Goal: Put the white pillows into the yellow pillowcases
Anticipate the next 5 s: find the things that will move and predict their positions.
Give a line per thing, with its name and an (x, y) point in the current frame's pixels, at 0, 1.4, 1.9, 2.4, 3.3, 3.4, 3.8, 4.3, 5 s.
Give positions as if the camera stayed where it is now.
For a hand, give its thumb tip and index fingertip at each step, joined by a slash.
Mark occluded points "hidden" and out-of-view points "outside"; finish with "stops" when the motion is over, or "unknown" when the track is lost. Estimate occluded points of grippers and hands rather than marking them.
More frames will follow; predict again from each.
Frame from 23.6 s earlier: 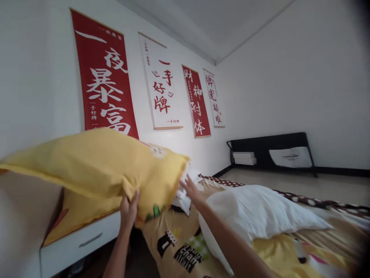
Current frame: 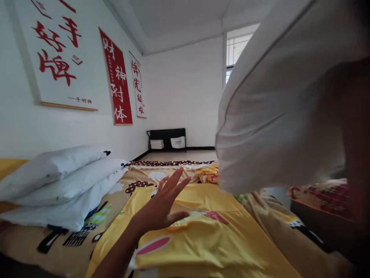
yellow cartoon pillowcase: (194, 238) (194, 238) (194, 238) (194, 238) (194, 238) (194, 238) (194, 238) (131, 195) (121, 194)
white pillow: hidden (206, 210) (222, 212) (225, 218) (224, 209) (220, 205) (219, 201) (216, 196) (212, 196)

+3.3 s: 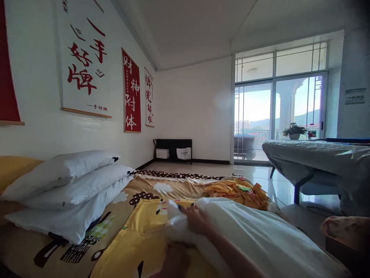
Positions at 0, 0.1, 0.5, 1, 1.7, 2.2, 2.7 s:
yellow cartoon pillowcase: (142, 243) (142, 243) (142, 243) (143, 209) (126, 202) (118, 195) (115, 193)
white pillow: (243, 238) (239, 232) (236, 227) (232, 220) (227, 219) (225, 216) (222, 214)
left hand: (186, 253)/(189, 246) (182, 249)/(185, 243) (164, 237)/(166, 232) (162, 222)/(165, 219) (156, 218)/(164, 213) (160, 207)/(162, 211) (161, 210)/(163, 214)
right hand: (189, 219)/(180, 210) (185, 225)/(176, 217) (189, 223)/(179, 220) (186, 226)/(179, 226) (185, 224)/(179, 225) unknown

